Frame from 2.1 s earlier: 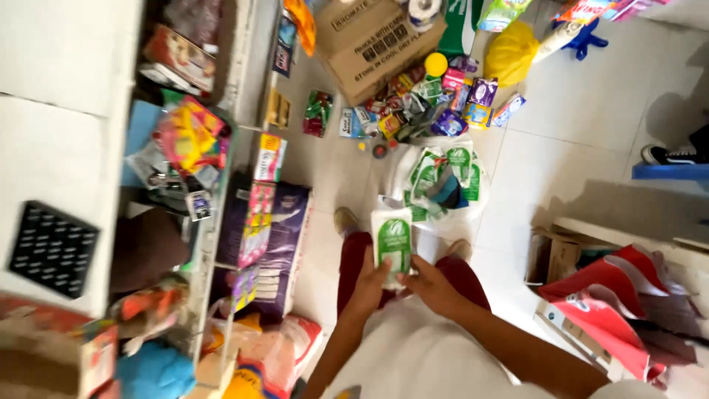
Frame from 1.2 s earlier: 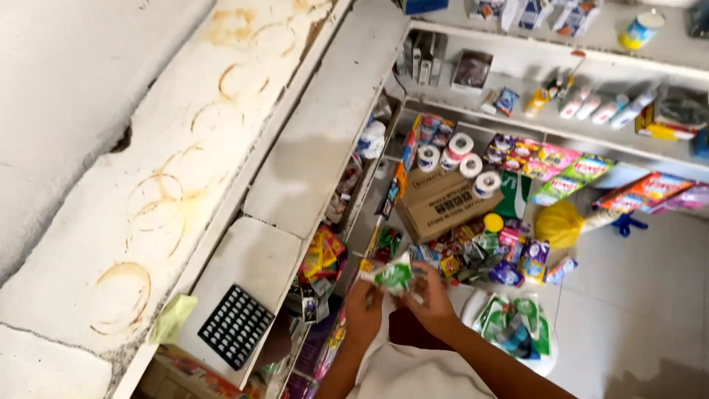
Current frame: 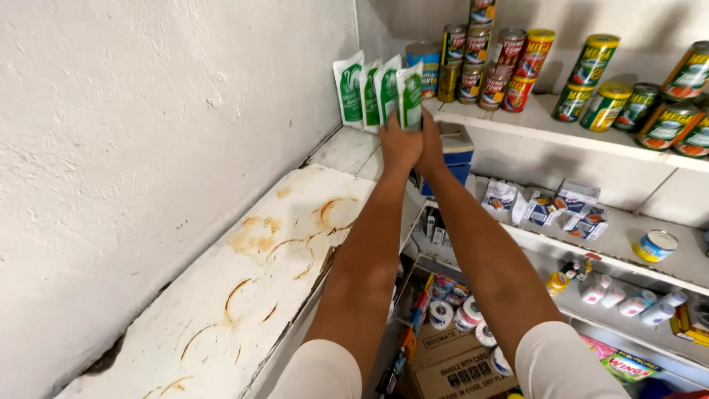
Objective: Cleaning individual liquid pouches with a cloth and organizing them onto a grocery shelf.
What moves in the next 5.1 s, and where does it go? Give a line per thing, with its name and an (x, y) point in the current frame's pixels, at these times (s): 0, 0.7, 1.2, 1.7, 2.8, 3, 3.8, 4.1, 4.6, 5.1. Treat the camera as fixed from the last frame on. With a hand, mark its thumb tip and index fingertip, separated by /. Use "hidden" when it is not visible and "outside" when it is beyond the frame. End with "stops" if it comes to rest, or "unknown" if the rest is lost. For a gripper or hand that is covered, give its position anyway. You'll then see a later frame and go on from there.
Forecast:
green and white liquid pouch: (410, 96) (426, 115) hidden hidden hidden hidden hidden hidden hidden hidden
left hand: (417, 131)/(396, 105) (425, 141)/(403, 130) (546, 259)/(539, 244) outside unknown
right hand: (417, 112)/(420, 96) outside outside outside unknown

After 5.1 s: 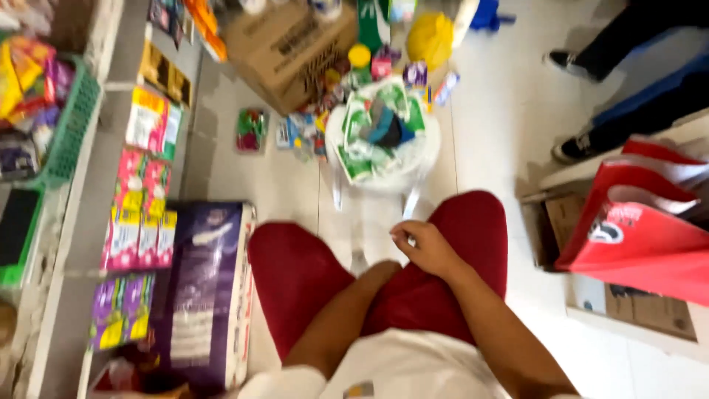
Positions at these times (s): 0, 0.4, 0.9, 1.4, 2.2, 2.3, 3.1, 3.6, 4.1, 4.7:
green and white liquid pouch: (391, 96) (391, 96) (391, 96) (391, 96) (391, 96) (391, 96) (375, 89) (391, 92) (532, 270) (479, 204)
blue and gray cloth: (388, 126) (388, 126) (388, 126) (388, 126) (378, 149) (397, 164) (448, 174) (454, 173) (608, 326) (461, 234)
white plastic stool: (360, 265) (348, 271) (351, 261) (390, 277) stops
left hand: (404, 288)/(402, 297) (410, 301)/(406, 304) (401, 270)/(396, 274) (380, 228)/(381, 228) (375, 208)/(379, 207) (371, 198)/(375, 196) (387, 115)/(380, 104) (384, 111)/(383, 106) (503, 287)/(548, 251) (436, 211)/(471, 216)
right hand: (400, 245)/(395, 240) (384, 242)/(382, 240) (392, 230)/(391, 227) (396, 189)/(392, 173) (386, 159)/(393, 153) (406, 150)/(417, 147) (463, 139)/(462, 129) (476, 145)/(476, 136) (667, 298)/(669, 292) (462, 262)/(477, 229)

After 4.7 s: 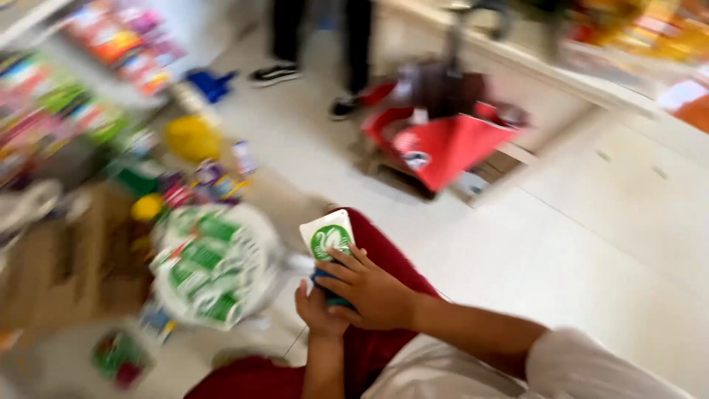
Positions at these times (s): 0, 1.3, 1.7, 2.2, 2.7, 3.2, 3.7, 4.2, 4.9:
green and white liquid pouch: (331, 246) (261, 294) (262, 293) (269, 288) (279, 291) (289, 297) (287, 300) (287, 300) (273, 298)
blue and gray cloth: (331, 284) (275, 312) (272, 312) (265, 301) (269, 292) (269, 289) (269, 284) (272, 274) (284, 270)
left hand: (307, 283)/(334, 260) (259, 316)/(264, 301) (252, 314)/(258, 297) (262, 305)/(262, 291) (275, 304)/(269, 288) (281, 304)/(274, 286) (277, 308)/(272, 288) (278, 307)/(274, 286) (276, 305)/(266, 293)
right hand: (337, 309)/(322, 278) (271, 328)/(247, 317) (269, 331)/(247, 322) (263, 317)/(245, 314) (266, 309)/(248, 303) (267, 308)/(250, 299) (268, 305)/(248, 295) (269, 296)/(250, 281) (266, 285)/(275, 286)

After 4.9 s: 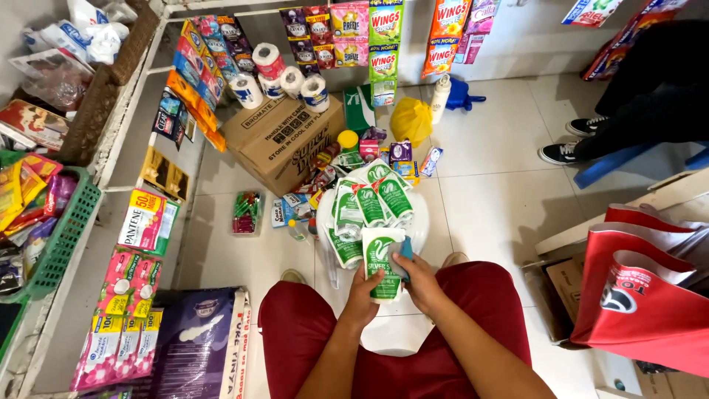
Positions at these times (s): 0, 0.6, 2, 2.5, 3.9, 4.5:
green and white liquid pouch: (382, 264) (391, 267) (368, 251) (398, 272) (380, 257) (381, 258)
blue and gray cloth: (405, 253) (449, 233) (391, 280) (405, 263) (380, 290) (381, 283)
left hand: (382, 271)/(379, 256) (386, 275)/(390, 256) (360, 259)/(358, 236) (393, 277)/(392, 250) (364, 260)/(367, 248) (364, 263)/(371, 248)
right hand: (393, 251)/(395, 258) (440, 238)/(441, 230) (381, 282)/(384, 265) (388, 269)/(403, 236) (385, 291)/(372, 281) (387, 285)/(374, 276)

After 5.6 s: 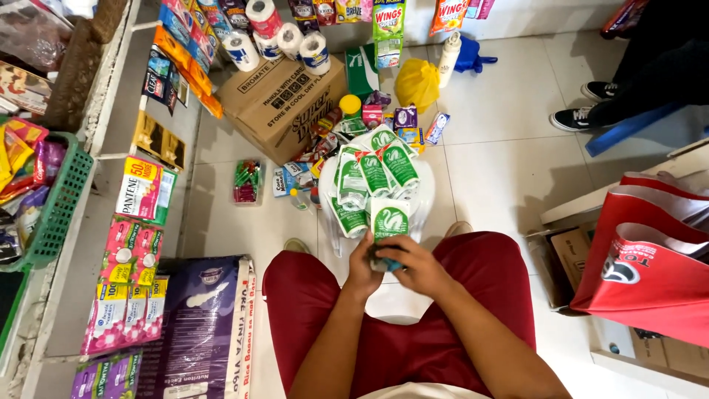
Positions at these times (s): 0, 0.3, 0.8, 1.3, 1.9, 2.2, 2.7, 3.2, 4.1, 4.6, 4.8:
green and white liquid pouch: (389, 229) (399, 241) (399, 240) (400, 241) (390, 234) (385, 229) (379, 229) (386, 235) (380, 230) (379, 230) (389, 238)
blue and gray cloth: (387, 259) (407, 238) (413, 233) (419, 234) (402, 230) (386, 239) (384, 253) (393, 233) (386, 253) (378, 254) (399, 229)
left hand: (366, 231)/(386, 223) (380, 236)/(396, 225) (381, 236)/(394, 221) (383, 240)/(393, 223) (375, 236)/(381, 217) (370, 235)/(374, 217) (365, 233)/(369, 216) (367, 235)/(375, 223) (363, 238)/(367, 221) (362, 236)/(367, 219) (373, 240)/(380, 223)
right hand: (392, 259)/(380, 252) (405, 244)/(395, 235) (409, 239)/(398, 231) (413, 240)/(405, 227) (400, 238)/(404, 213) (388, 254)/(379, 237) (381, 263)/(373, 248) (390, 244)/(384, 227) (383, 258)/(378, 242) (379, 263)/(374, 248) (394, 237)/(396, 220)

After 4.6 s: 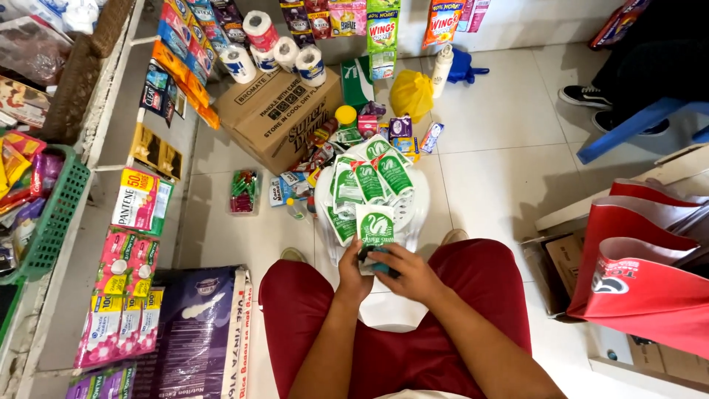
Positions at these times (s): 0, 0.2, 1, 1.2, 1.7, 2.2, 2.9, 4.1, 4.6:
green and white liquid pouch: (376, 235) (386, 243) (378, 234) (384, 238) (391, 239) (392, 236) (395, 247) (383, 239) (386, 240)
blue and gray cloth: (376, 259) (396, 233) (383, 258) (390, 246) (390, 250) (390, 255) (405, 230) (400, 242) (407, 233)
left hand: (359, 242)/(364, 225) (370, 245)/(376, 228) (362, 240)/(370, 223) (365, 241)/(373, 227) (372, 245)/(376, 228) (377, 243)/(377, 224) (375, 239)/(388, 229) (359, 237)/(376, 230) (364, 235)/(382, 232)
right hand: (376, 268)/(371, 253) (391, 241)/(393, 225) (379, 260)/(378, 245) (383, 250)/(384, 234) (388, 255)/(386, 241) (386, 259)/(383, 246) (404, 238)/(399, 223) (395, 250)/(393, 234) (400, 240)/(399, 225)

